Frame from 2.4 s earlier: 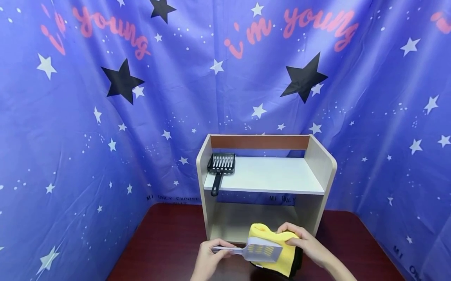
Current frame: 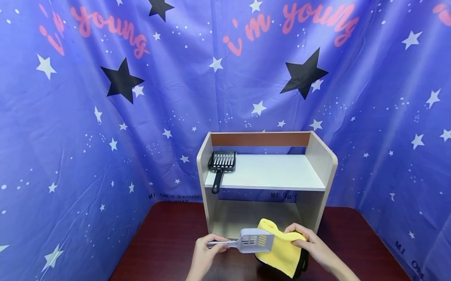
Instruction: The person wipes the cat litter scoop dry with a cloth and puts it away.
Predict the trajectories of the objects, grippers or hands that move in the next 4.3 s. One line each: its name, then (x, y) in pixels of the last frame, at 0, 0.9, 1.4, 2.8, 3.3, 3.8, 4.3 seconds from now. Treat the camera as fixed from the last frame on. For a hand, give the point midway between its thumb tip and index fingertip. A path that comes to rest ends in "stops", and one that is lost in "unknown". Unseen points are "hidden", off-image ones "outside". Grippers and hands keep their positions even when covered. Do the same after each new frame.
light purple litter scoop: (249, 242) (245, 223) (248, 225) (249, 228) (248, 227) (244, 227) (242, 226)
yellow and black cloth: (283, 249) (277, 242) (278, 235) (270, 238) (268, 244) (263, 250) (261, 255)
left hand: (231, 244) (230, 237) (238, 245) (250, 251) (249, 249) (247, 250) (244, 249)
right hand: (292, 239) (289, 232) (288, 227) (277, 234) (274, 240) (268, 246) (267, 249)

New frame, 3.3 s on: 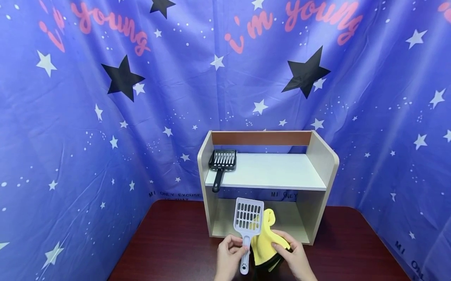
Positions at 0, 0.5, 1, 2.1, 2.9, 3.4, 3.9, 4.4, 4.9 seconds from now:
yellow and black cloth: (268, 243) (264, 249) (261, 254) (266, 247) (266, 248) (271, 231) (266, 241) (262, 244) (263, 249)
right hand: (275, 239) (268, 245) (267, 248) (272, 242) (276, 237) (278, 224) (271, 238) (266, 244) (264, 247)

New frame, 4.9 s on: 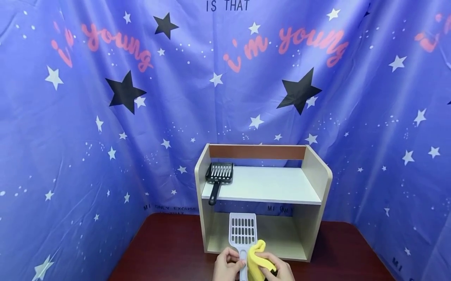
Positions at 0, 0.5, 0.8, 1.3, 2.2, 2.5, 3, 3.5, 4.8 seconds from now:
light purple litter scoop: (243, 239) (245, 244) (245, 244) (243, 240) (240, 236) (240, 236) (238, 230) (239, 203) (246, 180)
yellow and black cloth: (259, 263) (269, 243) (266, 246) (262, 263) (266, 262) (269, 262) (270, 261) (272, 262) (281, 262)
left hand: (246, 262) (245, 271) (247, 270) (247, 264) (243, 260) (242, 259) (240, 252) (241, 223) (247, 192)
right hand: (260, 261) (275, 238) (271, 242) (265, 258) (276, 257) (280, 255) (283, 256) (285, 259) (295, 264)

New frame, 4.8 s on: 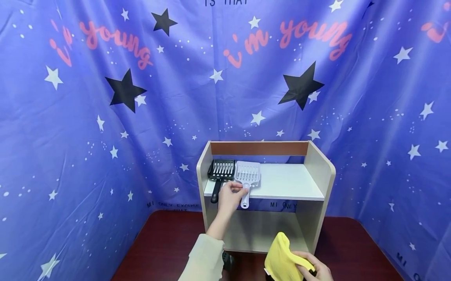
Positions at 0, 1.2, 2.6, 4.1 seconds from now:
yellow and black cloth: (284, 259) (290, 262) (291, 260) (315, 278)
left hand: (249, 189) (251, 186) (243, 216) (219, 255)
right hand: (297, 261) (303, 263) (308, 262) (338, 272)

